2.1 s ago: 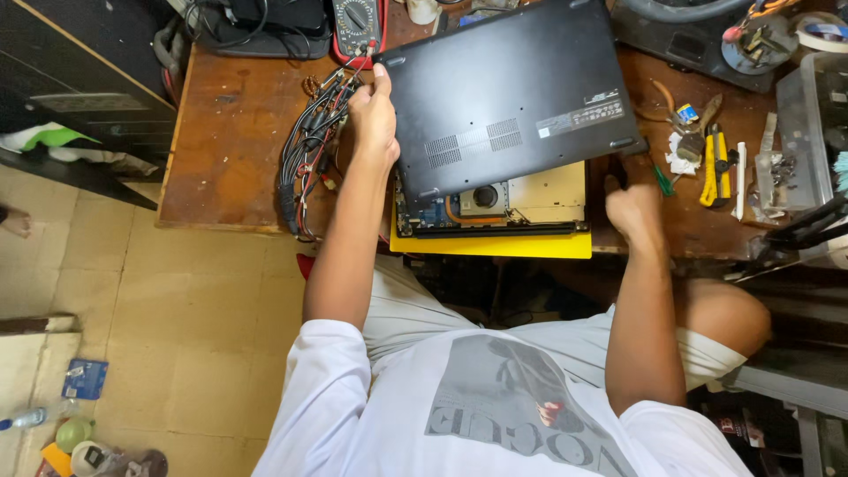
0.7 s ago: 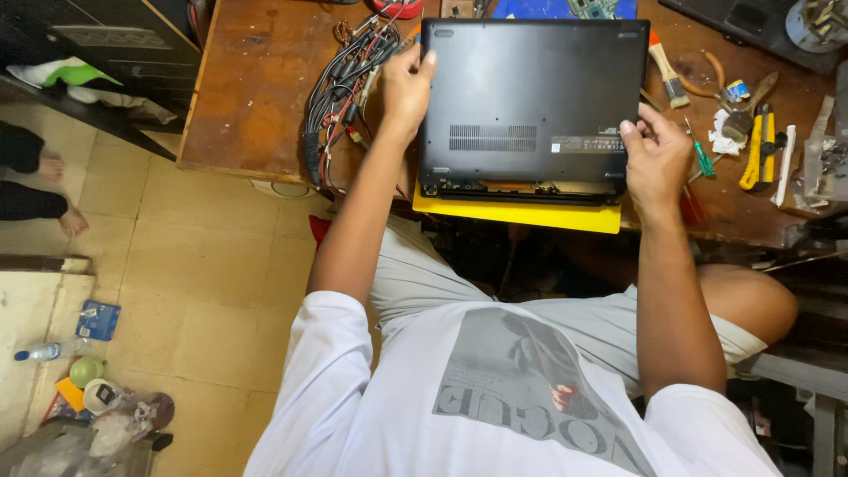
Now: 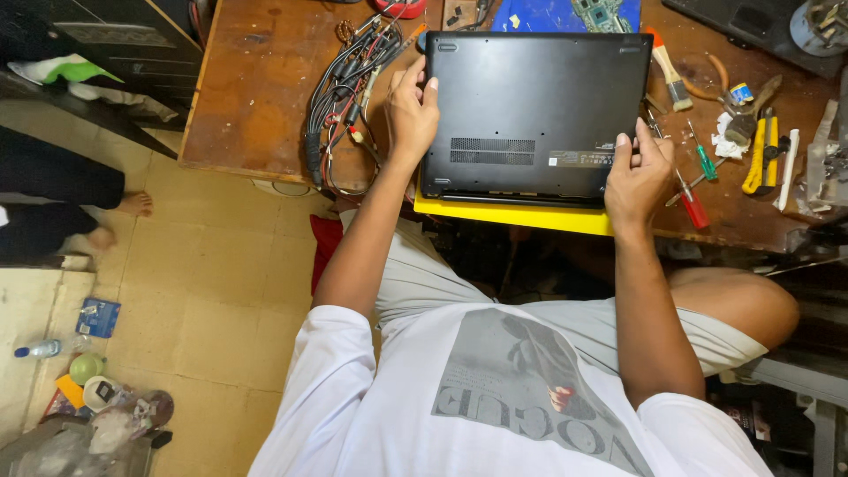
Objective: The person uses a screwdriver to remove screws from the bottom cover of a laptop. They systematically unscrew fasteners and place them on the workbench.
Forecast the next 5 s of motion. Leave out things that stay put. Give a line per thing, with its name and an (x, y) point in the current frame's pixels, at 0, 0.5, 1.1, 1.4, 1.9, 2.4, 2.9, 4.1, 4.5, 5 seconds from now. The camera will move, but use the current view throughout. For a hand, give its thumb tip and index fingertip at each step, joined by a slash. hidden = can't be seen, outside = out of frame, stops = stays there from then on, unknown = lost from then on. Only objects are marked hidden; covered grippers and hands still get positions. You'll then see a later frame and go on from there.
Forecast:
black laptop bottom cover: (535, 114) (530, 126) (528, 128) (535, 119) (556, 134) (566, 144) (583, 152) (559, 69) (529, 164) (532, 149)
black laptop body: (530, 126) (530, 133) (526, 134) (534, 125) (555, 134) (566, 141) (583, 148) (556, 81) (528, 170) (531, 153)
left hand: (432, 82)/(424, 57) (436, 93)/(426, 72) (434, 80)/(438, 88) (428, 63)/(437, 82) (409, 78)/(432, 104) (419, 40)/(442, 85) (622, 53)/(575, 99) (440, 41)/(445, 67) (434, 139)/(435, 156) (443, 140)/(435, 140)
right hand: (625, 137)/(641, 118) (623, 145)/(639, 126) (628, 123)/(630, 135) (651, 118)/(642, 136) (704, 131)/(675, 161) (764, 84)/(734, 143) (639, 62)/(637, 130) (677, 80)/(672, 76) (626, 174)/(627, 158) (608, 158)/(639, 136)

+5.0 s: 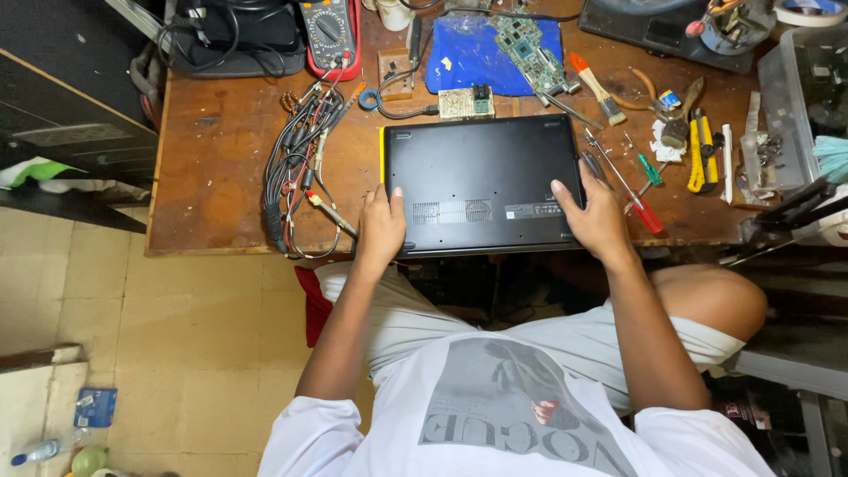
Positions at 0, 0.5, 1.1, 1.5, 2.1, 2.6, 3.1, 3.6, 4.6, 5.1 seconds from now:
dark-handled screwdriver: (594, 166) (594, 166) (594, 166) (594, 166) (594, 166) (575, 146) (522, 165) (392, 188) (401, 195) (409, 189)
left hand: (396, 189)/(390, 188) (402, 188)/(386, 191) (481, 267)/(417, 207) (483, 247)/(434, 205) (370, 198)/(369, 190) (357, 191)/(358, 185) (357, 167)/(354, 168) (402, 200)/(397, 189) (350, 177)/(349, 173) (364, 197)/(360, 194)
right hand: (553, 184)/(579, 157) (547, 185)/(582, 163) (570, 243)/(576, 232) (509, 241)/(515, 227) (623, 181)/(628, 175) (576, 159)/(592, 155) (526, 175)/(546, 152) (424, 195)/(443, 155) (433, 195)/(448, 161) (440, 195)/(456, 159)

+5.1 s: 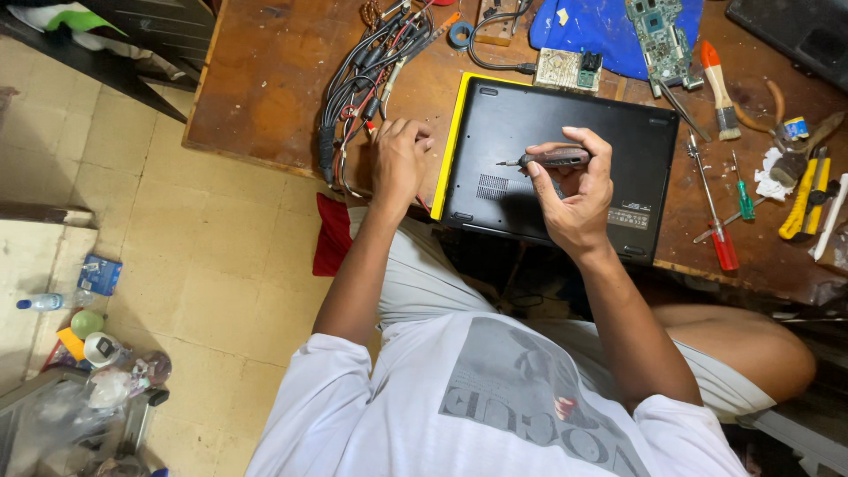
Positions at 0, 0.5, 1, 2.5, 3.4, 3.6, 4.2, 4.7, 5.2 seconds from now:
dark-handled screwdriver: (553, 158) (551, 159) (537, 146) (460, 202) (455, 200) (456, 204) (453, 199) (460, 199) (460, 208)
tiny screw: (498, 163) (496, 164) (477, 151) (439, 211) hidden hidden hidden hidden hidden
left hand: (432, 142)/(429, 137) (436, 129)/(432, 129) (473, 150)/(463, 138) (450, 214)/(440, 206) (460, 228)/(450, 194) (469, 222)/(461, 195) (454, 211)/(459, 211) (466, 225)/(462, 196) (454, 210)/(464, 211)
right hand: (533, 165)/(568, 130) (532, 165)/(566, 129) (513, 153)/(550, 112) (460, 214)/(441, 182) (449, 210)/(472, 199) (449, 219)/(484, 211) (450, 221)/(450, 208) (455, 213)/(474, 205) (445, 215)/(483, 216)

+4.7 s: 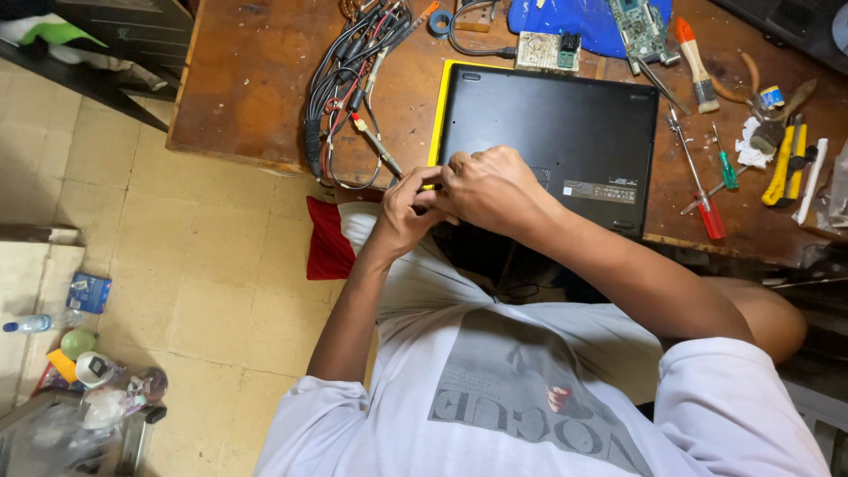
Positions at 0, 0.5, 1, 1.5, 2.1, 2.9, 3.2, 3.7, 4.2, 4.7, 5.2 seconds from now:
dark-handled screwdriver: (445, 180) (446, 189) (438, 184) hidden hidden hidden (444, 194) (491, 134) (491, 135) (466, 150) (447, 148)
tiny screw: hidden hidden hidden hidden hidden (415, 137) (417, 135) (443, 137) (443, 139) (440, 174) hidden
left hand: (453, 208)/(448, 178) (440, 193)/(450, 194) (401, 146)/(398, 138) (415, 133)/(409, 134) (412, 132)/(408, 128) (420, 131)/(419, 133) (411, 127)/(420, 134) (432, 130)/(443, 139) (436, 132)/(445, 142) (423, 164)/(426, 149) (435, 176)/(440, 165)
right hand: (441, 195)/(460, 186) (431, 197)/(469, 197) (427, 190)/(450, 183) (429, 195)/(474, 198) (427, 189)/(467, 192) (431, 192)/(475, 199) (441, 214)/(443, 191) (468, 136)/(483, 126) (469, 135)/(483, 126) (450, 162)/(460, 148) (442, 169)/(444, 145)

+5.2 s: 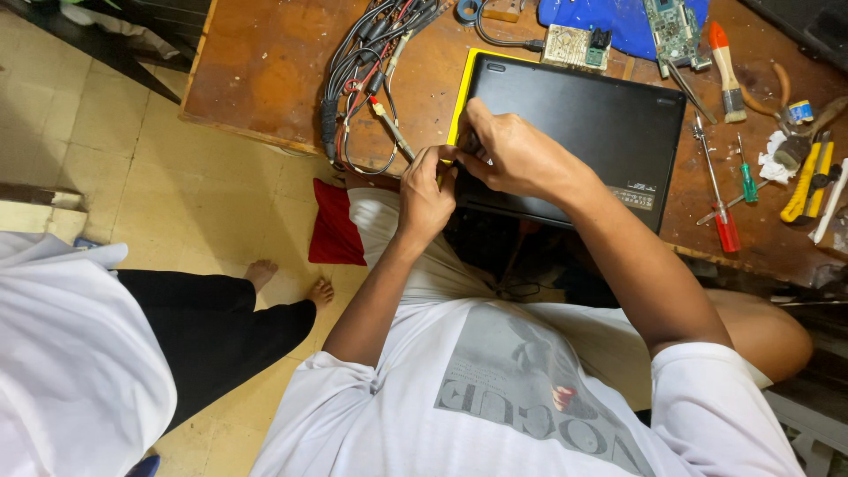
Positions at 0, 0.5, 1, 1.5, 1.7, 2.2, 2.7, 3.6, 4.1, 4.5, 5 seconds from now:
dark-handled screwdriver: (469, 140) (465, 138) (472, 133) hidden hidden hidden (477, 147) (575, 151) (544, 186) (533, 185) (520, 193)
tiny screw: hidden hidden hidden hidden hidden hidden (446, 133) (511, 146) (511, 198) hidden hidden
left hand: (453, 168)/(459, 157) (469, 164)/(461, 153) (440, 130)/(434, 119) (445, 119)/(436, 123) (451, 118)/(445, 119) (446, 131)/(443, 120) (443, 129)/(445, 127) (500, 141)/(504, 148) (503, 169)/(501, 134) (507, 178)/(505, 141) (499, 193)/(513, 184)
right hand: (463, 161)/(466, 137) (449, 142)/(480, 126) (461, 145)/(485, 127) (457, 136)/(501, 164) (457, 153)/(479, 131) (447, 156)/(475, 135) (473, 164)/(480, 139) (555, 147)/(584, 138) (524, 199)/(536, 175) (522, 201)/(527, 177) (528, 210)/(517, 193)

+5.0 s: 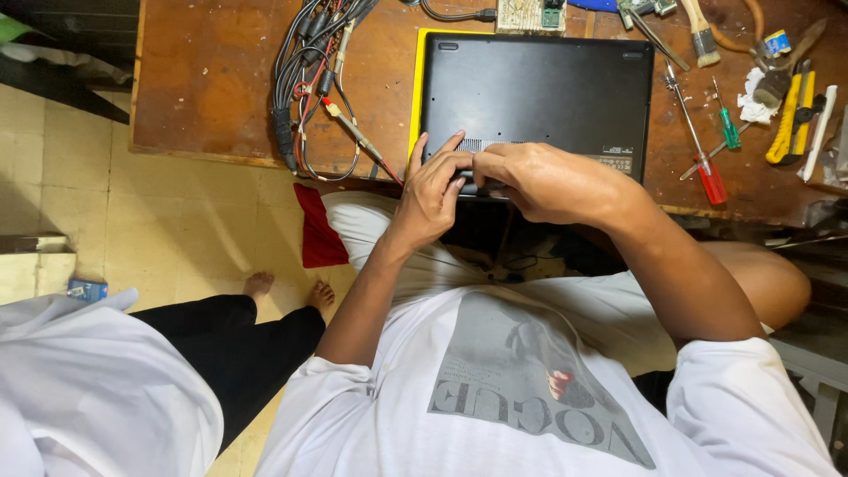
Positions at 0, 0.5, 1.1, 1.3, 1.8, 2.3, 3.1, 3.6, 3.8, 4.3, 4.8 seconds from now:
dark-handled screwdriver: (485, 178) (488, 170) (486, 172) (486, 172) (485, 173) (474, 185) (644, 147) (675, 161) stops
tiny screw: hidden hidden hidden hidden hidden hidden (475, 77) (591, 140) (594, 142) stops
left hand: (465, 179)/(478, 168) (487, 179)/(484, 170) (478, 186)/(484, 179) (494, 188)/(485, 176) (487, 185)/(476, 181) (402, 92)/(394, 81) (473, 73)/(464, 70) (589, 140)/(577, 101) (592, 141)/(587, 102) (592, 143)/(591, 104) (593, 158)/(581, 107)
right hand: (496, 195)/(482, 178) (473, 181)/(511, 162) (494, 190)/(479, 186) (483, 184)/(508, 183) (462, 188)/(484, 149) (468, 201)/(473, 169) (634, 142)/(665, 127) (642, 157)/(697, 147) (644, 157)/(696, 149) (644, 157)/(692, 153) (650, 157)/(696, 148)

